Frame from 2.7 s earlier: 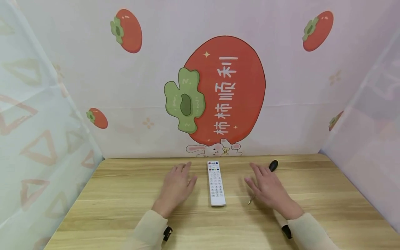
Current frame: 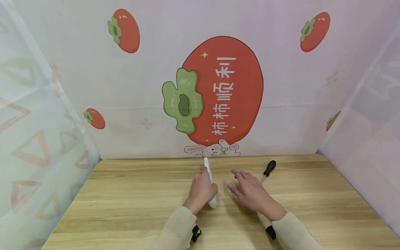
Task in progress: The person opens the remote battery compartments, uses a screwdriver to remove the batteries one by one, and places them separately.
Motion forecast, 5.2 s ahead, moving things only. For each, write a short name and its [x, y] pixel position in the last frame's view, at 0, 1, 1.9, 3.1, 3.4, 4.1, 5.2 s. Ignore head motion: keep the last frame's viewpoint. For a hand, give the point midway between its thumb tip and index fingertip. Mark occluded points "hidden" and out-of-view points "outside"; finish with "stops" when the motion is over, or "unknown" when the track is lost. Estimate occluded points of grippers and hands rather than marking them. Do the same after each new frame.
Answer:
left hand: [207, 178] [203, 181] [206, 183] [207, 194] stops
right hand: [227, 179] [227, 179] [225, 180] [209, 190] [207, 194] [207, 194] [207, 191]

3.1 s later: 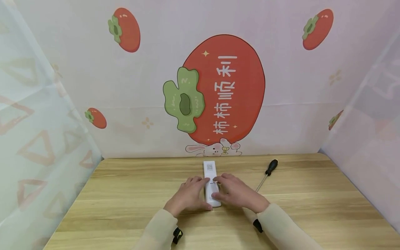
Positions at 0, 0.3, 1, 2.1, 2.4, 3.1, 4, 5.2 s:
white battery cover: [212, 191] [213, 191] [213, 191] [213, 190] [213, 190] [224, 179] [233, 173] [233, 174]
right hand: [210, 190] [208, 193] [208, 194] [208, 190] [210, 185] [223, 172] [234, 168] [248, 164]

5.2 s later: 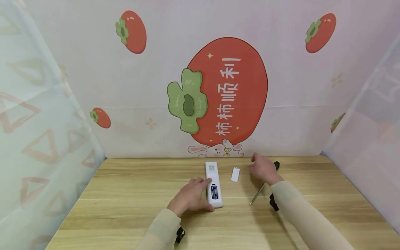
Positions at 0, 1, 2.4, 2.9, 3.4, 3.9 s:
black and yellow screwdriver: [264, 184] [265, 181] [259, 173] [250, 167] [240, 162] [232, 163]
right hand: [250, 166] [270, 164] [263, 154] [256, 140] [246, 136] [237, 139]

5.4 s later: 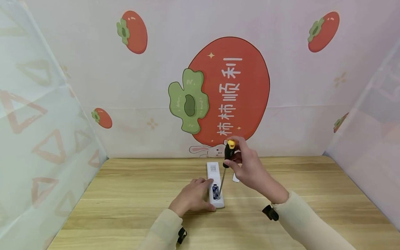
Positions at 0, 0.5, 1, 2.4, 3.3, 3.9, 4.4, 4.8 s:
black and yellow screwdriver: [225, 170] [223, 177] [224, 171] [223, 177] [224, 183] [229, 173] [227, 171] [225, 171]
right hand: [223, 152] [220, 161] [223, 152] [219, 164] [221, 178] [230, 167] [227, 163] [227, 164]

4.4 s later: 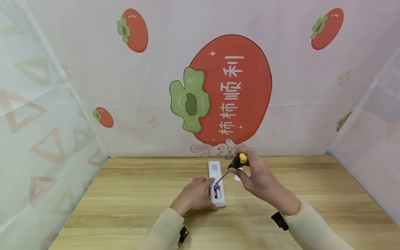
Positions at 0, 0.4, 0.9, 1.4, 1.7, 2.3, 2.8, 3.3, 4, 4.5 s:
black and yellow screwdriver: [229, 171] [226, 171] [225, 169] [222, 159] [221, 157] [220, 162] [220, 170] [218, 160] [219, 160] [219, 169]
right hand: [229, 163] [228, 164] [224, 162] [218, 145] [217, 139] [215, 149] [214, 159] [211, 144] [212, 147] [213, 158]

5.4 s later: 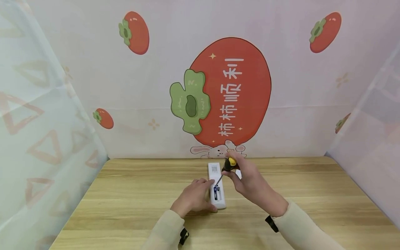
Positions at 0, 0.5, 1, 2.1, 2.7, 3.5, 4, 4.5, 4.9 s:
black and yellow screwdriver: [223, 174] [223, 178] [222, 181] [222, 160] [227, 155] [229, 156] [230, 156] [231, 158] [231, 162]
right hand: [220, 166] [220, 174] [219, 177] [217, 145] [226, 135] [233, 136] [234, 137] [233, 139] [230, 145]

